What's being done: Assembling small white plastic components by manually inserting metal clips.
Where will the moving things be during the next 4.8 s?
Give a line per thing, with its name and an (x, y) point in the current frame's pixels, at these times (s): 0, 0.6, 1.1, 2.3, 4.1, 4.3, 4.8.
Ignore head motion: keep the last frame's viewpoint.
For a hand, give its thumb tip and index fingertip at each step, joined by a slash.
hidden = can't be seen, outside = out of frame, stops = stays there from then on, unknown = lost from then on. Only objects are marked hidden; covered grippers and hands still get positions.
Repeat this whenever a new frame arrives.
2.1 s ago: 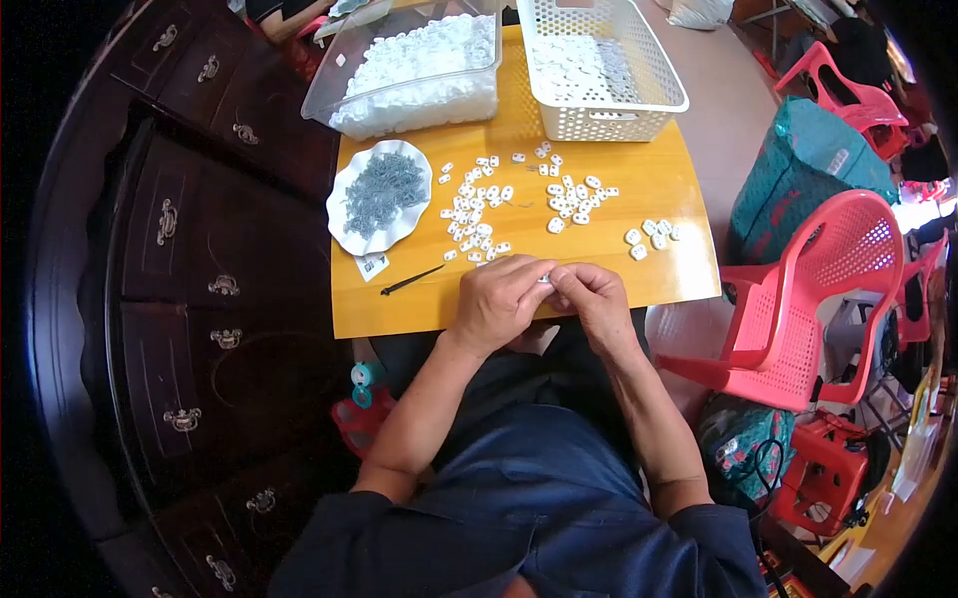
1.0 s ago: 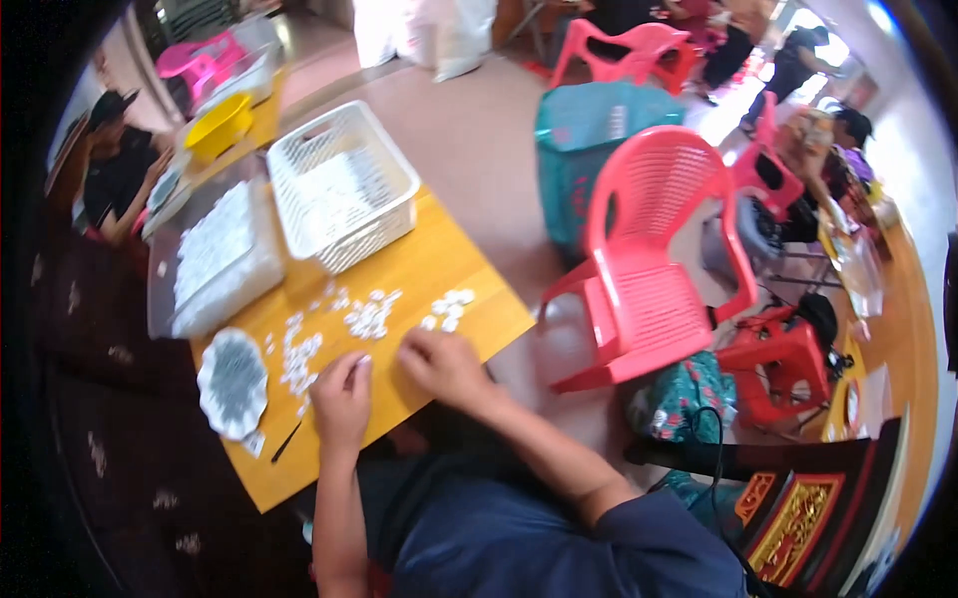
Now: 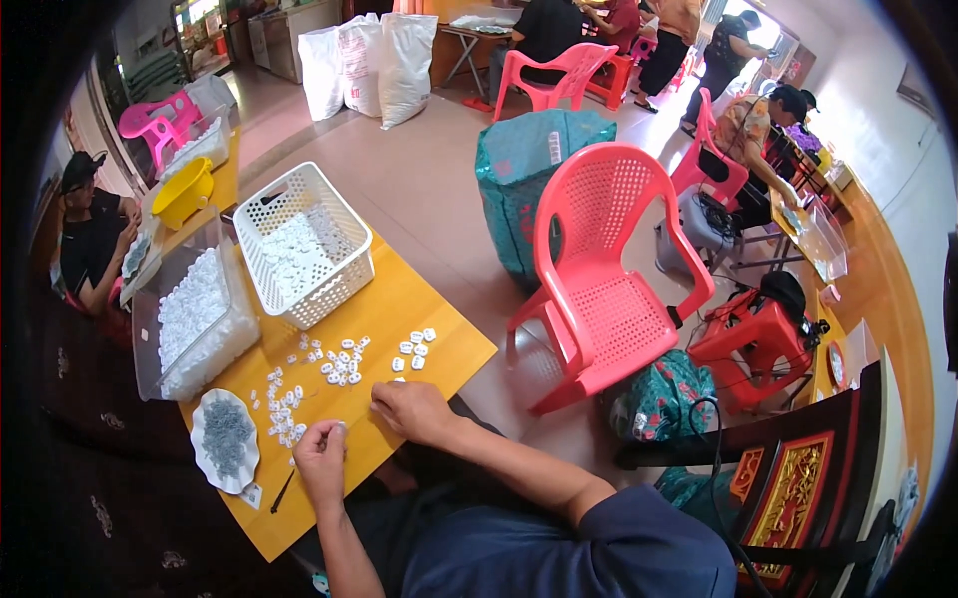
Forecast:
small white plastic insert: (341, 426) (356, 417) hidden hidden (368, 415) (366, 419) (365, 422)
left hand: (338, 428)/(341, 425) (354, 422)/(354, 421) (353, 420)/(358, 421) (348, 391)/(346, 394) (350, 425)/(341, 414) stops
right hand: (375, 406)/(387, 401) (363, 413)/(368, 413) (362, 412)/(367, 420) (380, 381)/(380, 389) (371, 413)/(367, 407) (369, 416)/(366, 413) (371, 420)/(369, 417)

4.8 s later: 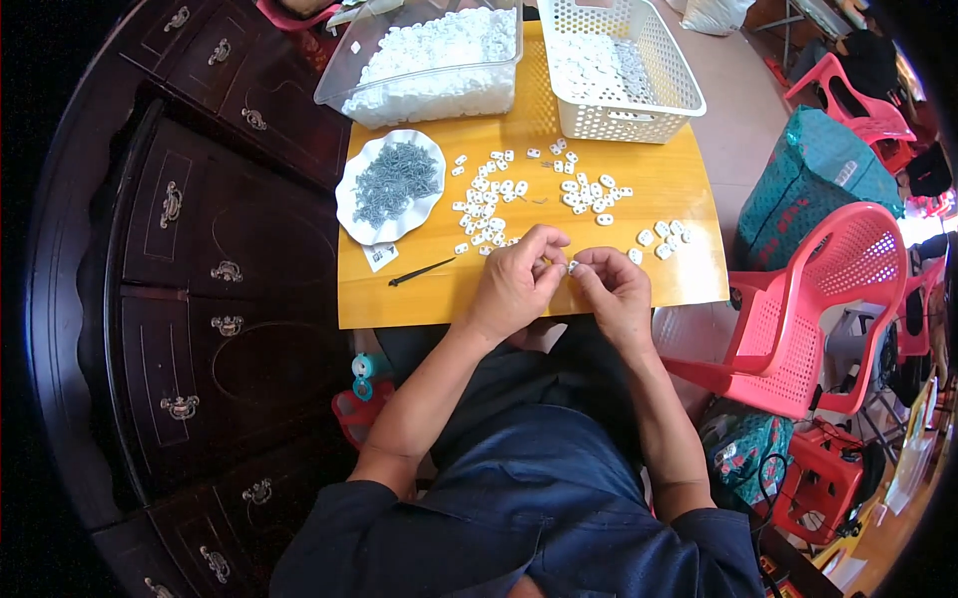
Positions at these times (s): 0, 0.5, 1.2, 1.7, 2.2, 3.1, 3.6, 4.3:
small white plastic insert: (573, 266) (579, 265) (637, 238) (624, 242) (615, 244) (579, 264) stops
white oval plastic shell: hidden hidden (602, 264) (603, 279) (607, 309) (561, 260) stops
left hand: (562, 264)/(559, 242) (568, 267)/(567, 237) (605, 270)/(605, 255) (595, 279)/(598, 269) (599, 312)/(615, 301) (560, 273)/(564, 246) stops
right hand: (579, 267)/(577, 263) (586, 264)/(585, 261) (644, 240)/(645, 234) (630, 245)/(630, 238) (621, 247)/(619, 241) (585, 265)/(584, 258) stops

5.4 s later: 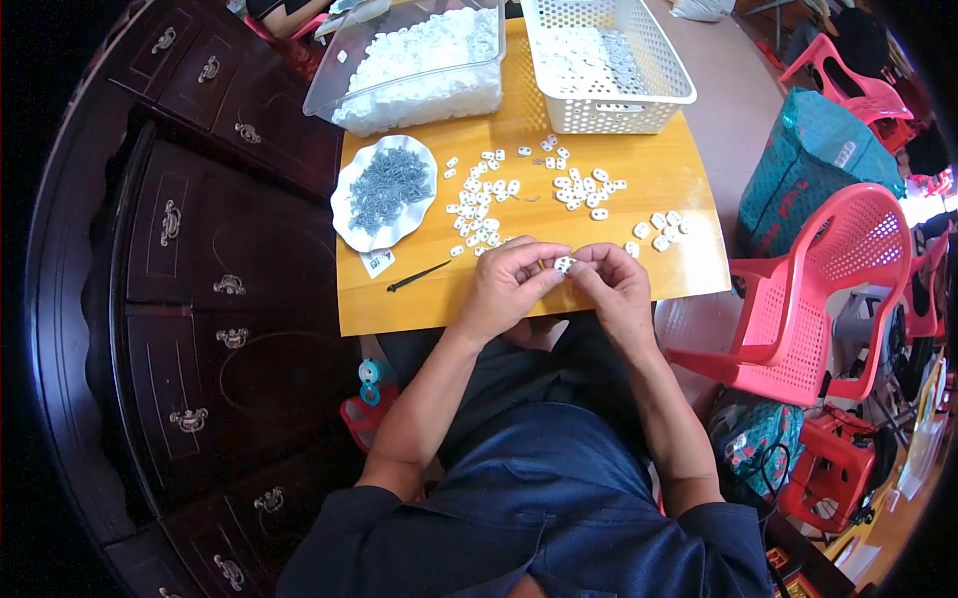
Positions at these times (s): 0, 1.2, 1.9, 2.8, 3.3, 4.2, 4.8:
white oval plastic shell: (563, 265) (559, 273) (561, 270) (605, 256) (624, 249) (655, 255) (677, 260)
left hand: (556, 276)/(566, 254) (562, 284)/(565, 256) (563, 279)/(568, 257) (526, 202)/(525, 194) (523, 201)/(517, 200) (517, 237)/(517, 230) (513, 249)/(517, 245)
right hand: (576, 265)/(574, 260) (574, 262)/(563, 274) (574, 262)/(564, 275) (631, 244)/(636, 247) (632, 244)/(641, 243) (586, 236)/(584, 228) (562, 246)/(564, 241)

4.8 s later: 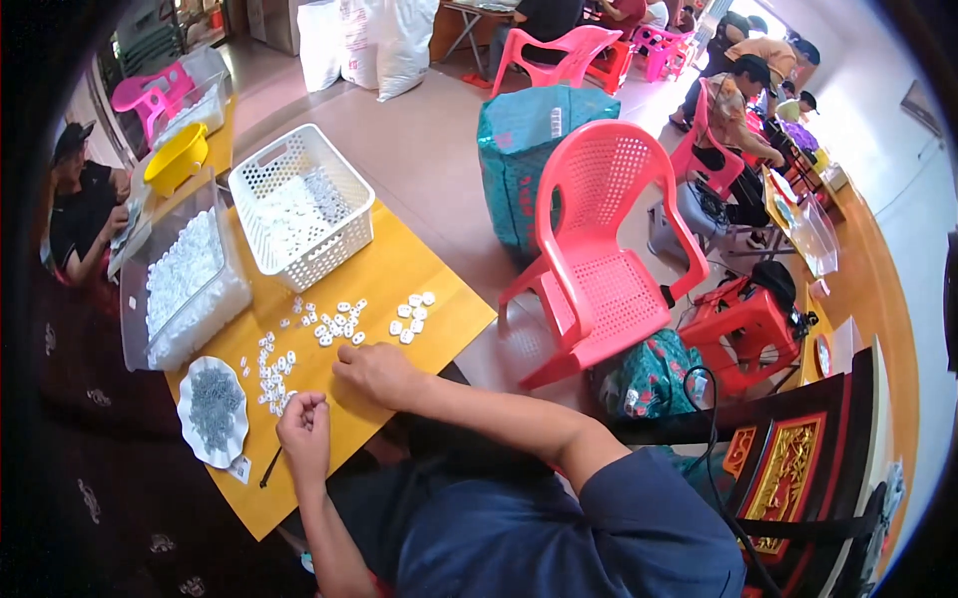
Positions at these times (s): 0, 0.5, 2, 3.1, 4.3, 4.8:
left hand: (320, 404)/(321, 400) (320, 406)/(319, 402) (330, 404)/(324, 399) (331, 405)/(324, 401) (341, 401)/(333, 390) (347, 405)/(337, 393)
right hand: (353, 378)/(353, 374) (343, 392)/(348, 384) (345, 401)/(346, 398) (350, 405)/(347, 396) (357, 401)/(363, 392) (359, 403)/(366, 393)

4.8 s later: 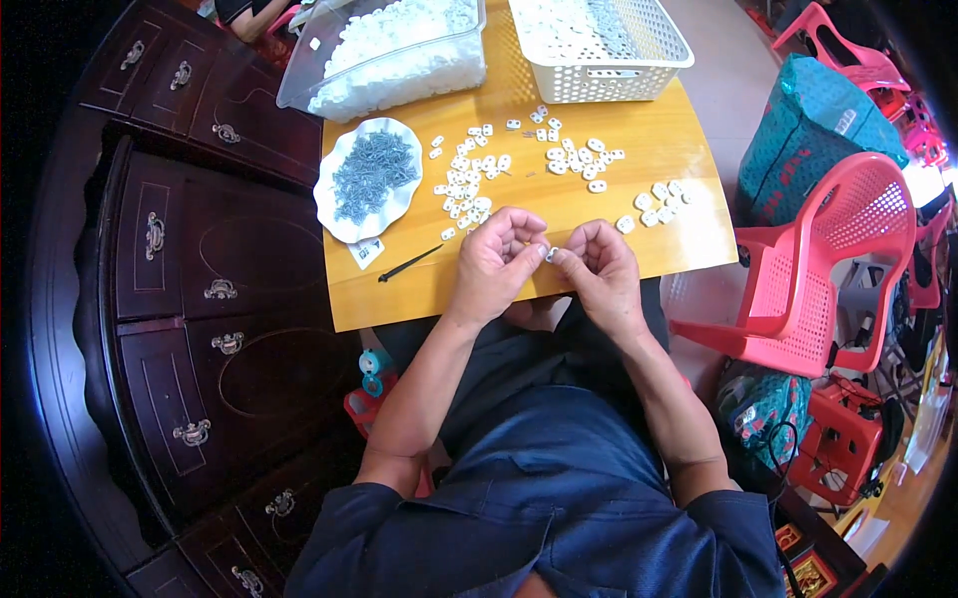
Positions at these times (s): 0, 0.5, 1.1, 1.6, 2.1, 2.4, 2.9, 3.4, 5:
small white plastic insert: (551, 254) (561, 244) (628, 210) (612, 218) (572, 249) (572, 251) (571, 252) hidden hidden
white oval plastic shell: (597, 185) (597, 185) (601, 186) (562, 223) (546, 233) (552, 239) (563, 247) stops
left hand: (545, 246)/(540, 227) (553, 239)/(555, 208) (598, 205)/(602, 183) (558, 220)/(564, 220) (546, 241)/(551, 221) (552, 246)/(558, 225) (560, 253)/(566, 233) (559, 256)/(568, 234) (564, 261)/(566, 233)
right hand: (557, 252)/(572, 247) (568, 244)/(584, 242) (634, 210)/(647, 208) (619, 216)/(633, 211) (578, 246)/(590, 238) (576, 248)/(586, 241) stops

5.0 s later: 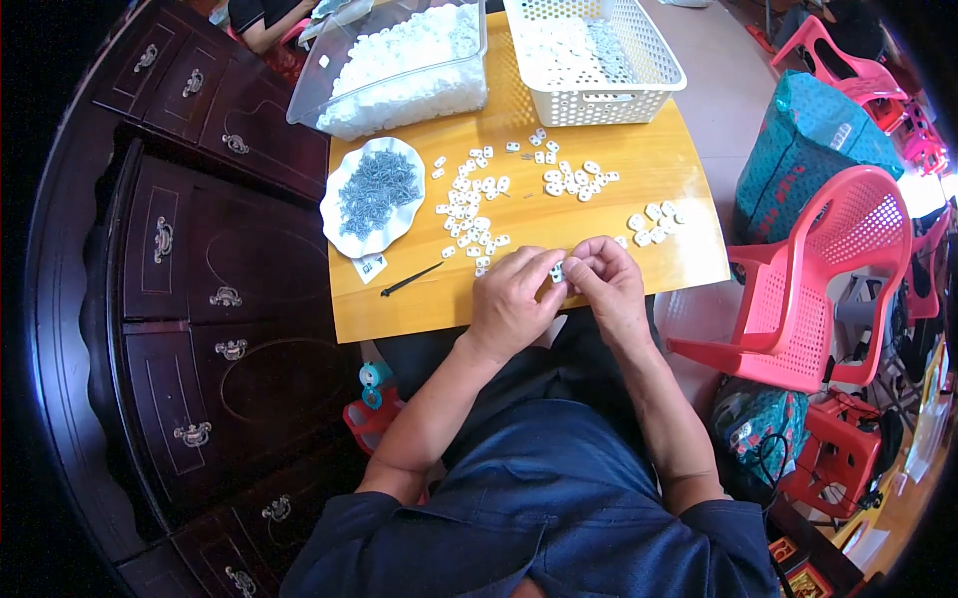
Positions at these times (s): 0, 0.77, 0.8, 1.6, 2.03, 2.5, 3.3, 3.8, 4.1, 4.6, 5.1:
white oval plastic shell: (557, 272) (555, 274) (555, 274) (629, 243) hidden hidden hidden (648, 254) stops
small white plastic insert: hidden hidden hidden hidden hidden hidden (598, 220) (582, 259) (580, 261) (570, 269) (566, 260)
left hand: (558, 279)/(560, 252) (561, 280)/(560, 260) (561, 280)/(561, 260) (619, 247)/(617, 233) (533, 203)/(532, 190) (530, 197)/(526, 194) (576, 253)/(591, 232) (562, 286)/(576, 268) (562, 277)/(572, 262) (549, 273)/(552, 256) (542, 269)/(543, 262)
right hand: (569, 261)/(574, 258) (567, 265)/(571, 262) (568, 265)/(572, 262) (671, 227)/(675, 219) (640, 230)/(641, 225) (619, 235)/(617, 229) (617, 238)/(617, 230) (593, 260)/(588, 252) (586, 266)/(584, 257) (586, 261)/(589, 255) (577, 265)/(585, 262)

